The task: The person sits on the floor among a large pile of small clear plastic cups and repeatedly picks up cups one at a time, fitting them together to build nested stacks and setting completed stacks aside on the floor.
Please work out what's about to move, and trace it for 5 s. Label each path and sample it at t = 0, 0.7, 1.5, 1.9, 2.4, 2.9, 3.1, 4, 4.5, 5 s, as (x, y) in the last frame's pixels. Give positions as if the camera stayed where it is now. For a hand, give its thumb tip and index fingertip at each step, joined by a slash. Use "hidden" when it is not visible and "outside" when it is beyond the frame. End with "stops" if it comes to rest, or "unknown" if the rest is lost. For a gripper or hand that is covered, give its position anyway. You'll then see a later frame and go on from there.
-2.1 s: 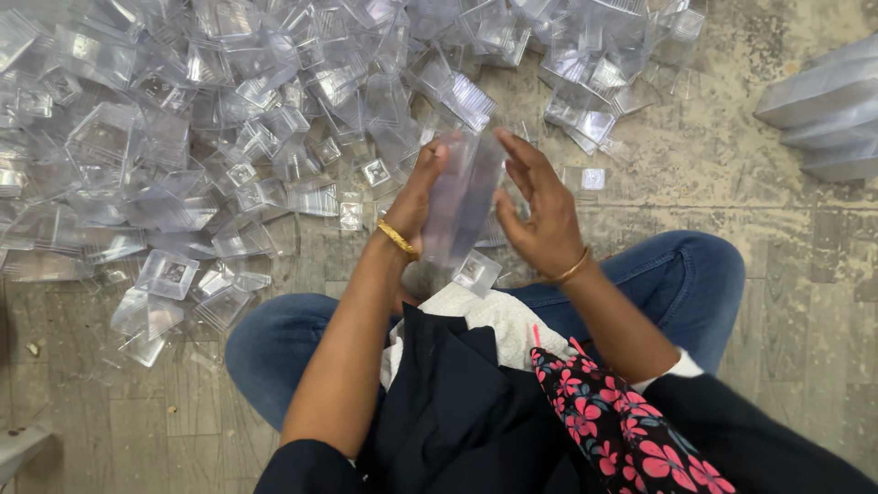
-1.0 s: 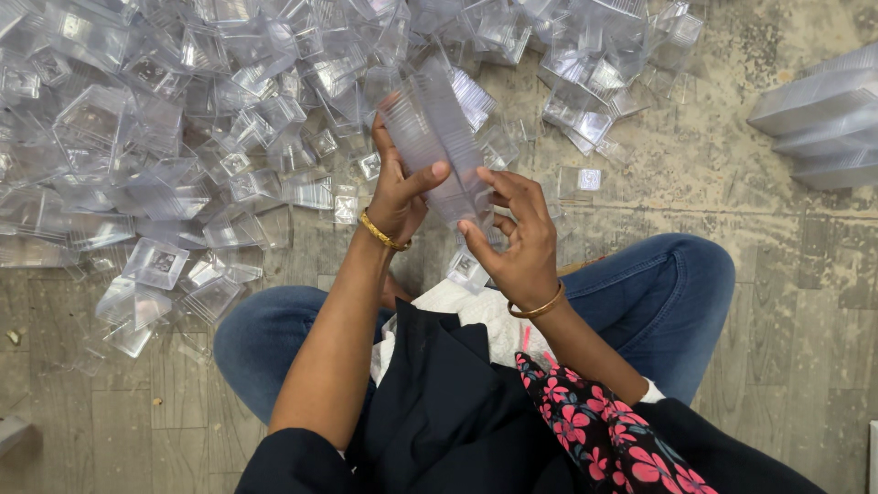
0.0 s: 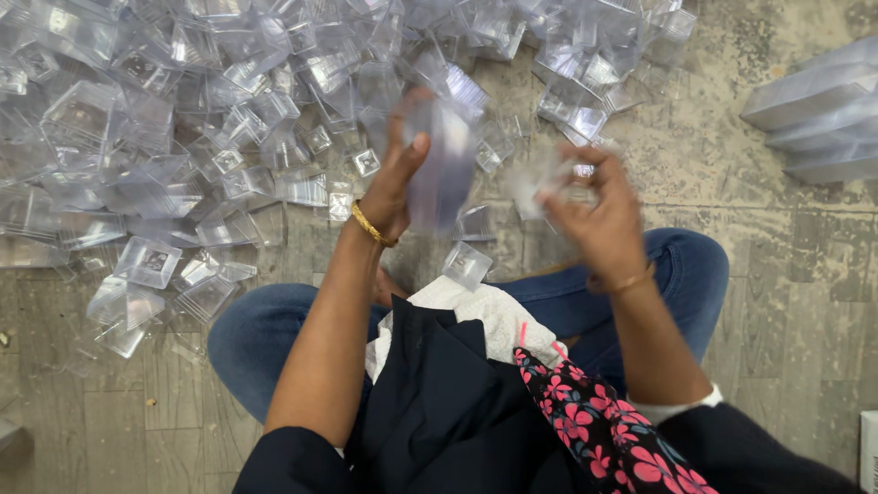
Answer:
stack of clear plastic cups: (440, 167) (472, 226) (426, 191) (443, 216) (463, 229) (732, 169) (828, 201) (804, 59) (843, 62) (843, 62)
small clear plastic cup: (577, 176) (577, 176) (577, 176) (559, 180) (494, 172) hidden hidden hidden hidden hidden
left hand: (430, 148)/(422, 99) (478, 182)/(504, 169) (378, 136)/(422, 128) (410, 148)/(447, 148) (440, 166)/(470, 159) (425, 150)/(438, 140) (426, 148)/(438, 146) (416, 149)/(430, 146) (406, 156)/(417, 143) (457, 151)/(465, 124)
right hand: (537, 192)/(563, 142) (547, 194)/(556, 184) (527, 224)/(520, 207) (555, 172)/(557, 169) (511, 195)/(500, 158) (691, 189)/(751, 180) (817, 188)/(833, 200) (730, 102)/(742, 78) (645, 139)/(651, 119) (537, 186)/(558, 139)

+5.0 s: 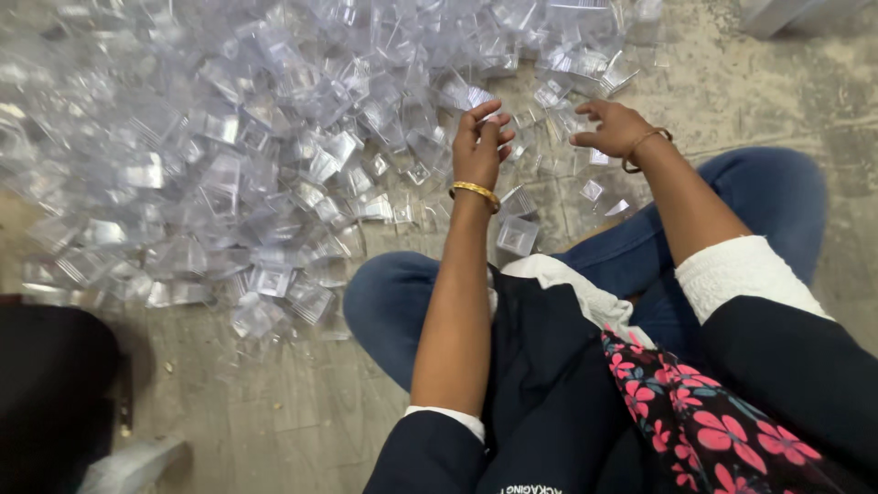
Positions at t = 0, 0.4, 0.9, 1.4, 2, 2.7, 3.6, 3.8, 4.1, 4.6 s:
stack of clear plastic cups: (517, 202) (517, 202) (517, 202) (522, 205) (529, 116) (506, 104) (501, 116) (492, 108) (496, 106) (498, 116)
left hand: (496, 112)/(497, 95) (553, 44)/(538, 19) (541, 38)/(522, 7) (480, 87)/(468, 72) (530, 108)/(515, 103) (523, 109)/(508, 81) (515, 93)/(503, 95) (505, 81)/(483, 87) (517, 87)/(487, 88) (517, 91)/(489, 97)
right hand: (565, 141)/(572, 104) (553, 145)/(549, 110) (561, 134)/(555, 110) (528, 208)/(538, 197) (554, 126)/(540, 102) (622, 114)/(627, 99) (550, 124)/(553, 107) (568, 119)/(572, 104) (589, 117)/(590, 108) (556, 107)/(560, 105)

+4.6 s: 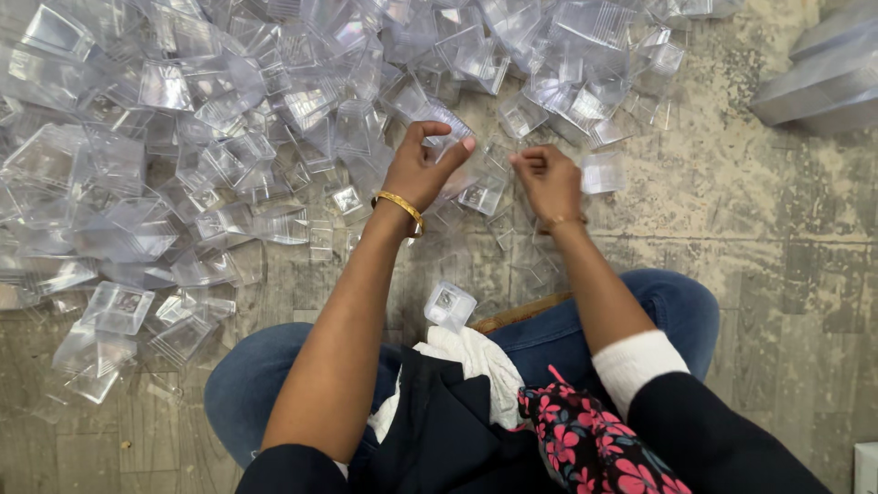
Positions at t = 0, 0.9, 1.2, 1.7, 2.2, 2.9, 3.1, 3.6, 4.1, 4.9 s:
stack of clear plastic cups: (447, 165) (489, 203) (488, 196) (461, 175) (429, 155) (433, 151) (428, 155) (448, 178) (440, 174) (472, 231)
small clear plastic cup: hidden hidden hidden hidden (477, 198) (477, 198) (483, 193) (528, 199) hidden hidden
small clear plastic cup: hidden hidden hidden hidden (559, 132) (559, 132) (559, 132) (559, 132) (559, 132) (536, 202)
left hand: (472, 148)/(443, 134) (511, 189)/(506, 178) (495, 179)/(490, 159) (467, 133)/(464, 134) (424, 95)/(428, 102) (431, 96)/(429, 103) (440, 104)/(428, 113) (472, 160)/(455, 146) (442, 126)/(442, 129) (502, 190)/(504, 202)
right hand: (521, 156)/(526, 153) (539, 184)/(553, 170) (538, 188)/(543, 162) (557, 136)/(584, 96) (457, 303)/(437, 287) (498, 181)/(498, 176) (506, 178)/(505, 173) (535, 193)/(531, 191) (519, 137)/(518, 121) (548, 191)/(544, 177)

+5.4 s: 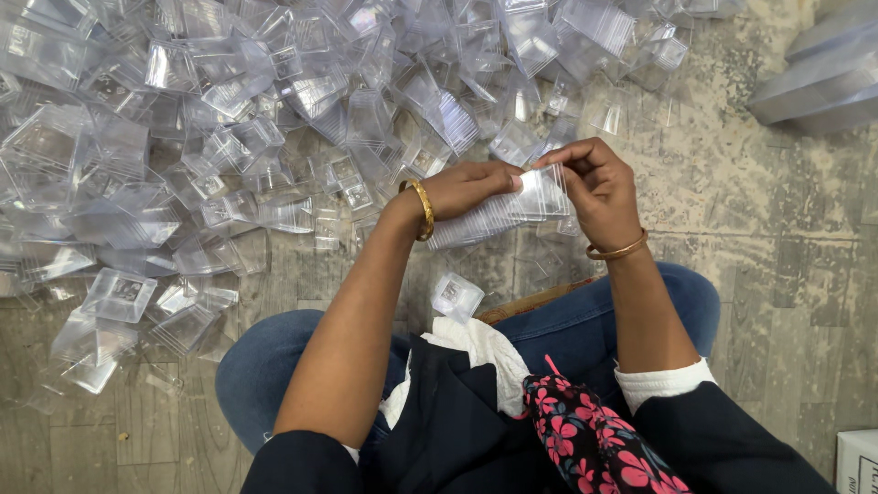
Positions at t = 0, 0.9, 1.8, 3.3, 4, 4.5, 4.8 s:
stack of clear plastic cups: (497, 210) (447, 191) (445, 189) (478, 209) (482, 179) (736, 134) (791, 98)
left hand: (516, 180)/(524, 180) (471, 133)/(478, 116) (467, 144)/(473, 130) (497, 165)/(505, 136) (458, 126)/(496, 134) (423, 117)/(431, 101) (425, 118)/(438, 109)
right hand: (559, 170)/(558, 160) (482, 282)/(482, 276) (518, 192)/(517, 186) (539, 170)/(525, 157) (487, 242)/(494, 169) (738, 130)/(754, 127) (717, 76)/(726, 87)

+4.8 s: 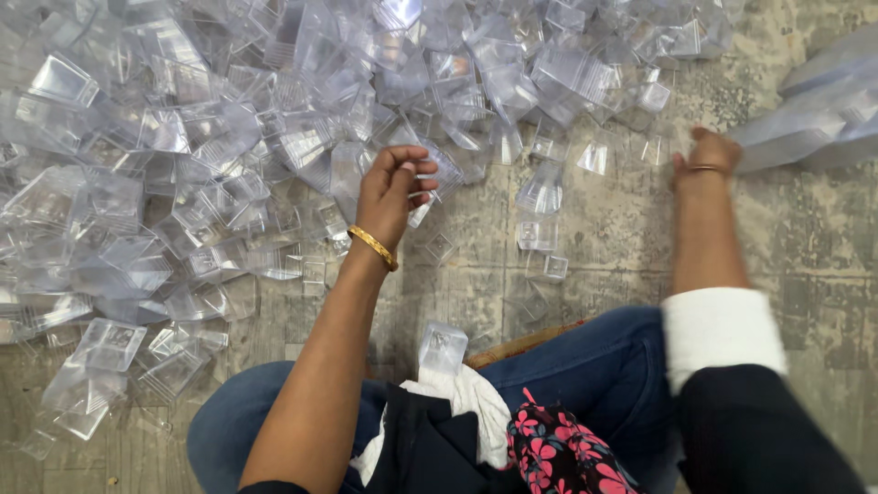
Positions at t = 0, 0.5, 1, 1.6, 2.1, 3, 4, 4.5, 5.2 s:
stack of clear plastic cups: (576, 78) (566, 83) (465, 200) (475, 215) (481, 222) (437, 200) (482, 249) (456, 213) (450, 232)
left hand: (407, 165)/(421, 156) (417, 165)/(432, 159) (475, 209)/(461, 159) (481, 210)/(465, 182) (478, 213)/(453, 183) (463, 190)/(432, 164) (489, 243)/(502, 208) (459, 200)/(462, 163) (455, 186)/(470, 177)
right hand: (709, 111)/(720, 120) (557, 67)/(572, 65) (505, 222)/(501, 182) (508, 217)/(507, 192) (497, 233)/(509, 206) (532, 218)/(533, 211) (518, 222)/(507, 223) (565, 188)/(563, 188) (582, 128)/(584, 125)

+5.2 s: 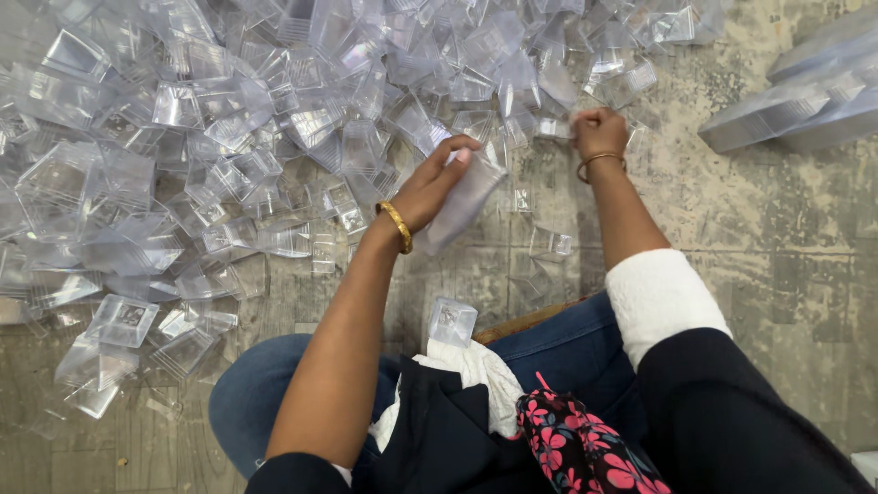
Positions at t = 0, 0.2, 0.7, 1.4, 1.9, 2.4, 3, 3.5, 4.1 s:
stack of clear plastic cups: (462, 199) (446, 191) (468, 223) (461, 220) (463, 212) (466, 189) (463, 173) (461, 186) (473, 203)
small clear plastic cup: (553, 128) (561, 153) (505, 194) hidden hidden hidden hidden hidden hidden
small clear plastic cup: (594, 138) (594, 138) (594, 138) (537, 157) (544, 170) hidden hidden hidden hidden
left hand: (465, 158)/(478, 151) (444, 144)/(450, 145) (481, 181)/(485, 162) (480, 180)/(482, 165) (473, 175)/(478, 163) (438, 139)/(464, 123) (441, 137)/(443, 107) (465, 146)/(461, 123) (487, 168)/(479, 144)
right hand: (582, 108)/(584, 106) (585, 146)/(579, 145) (513, 182)/(505, 183) (544, 168)/(537, 164) (553, 161)/(555, 154) (491, 220)/(480, 187) (470, 230)/(483, 177) (519, 184)/(516, 159) (522, 178)/(523, 157)

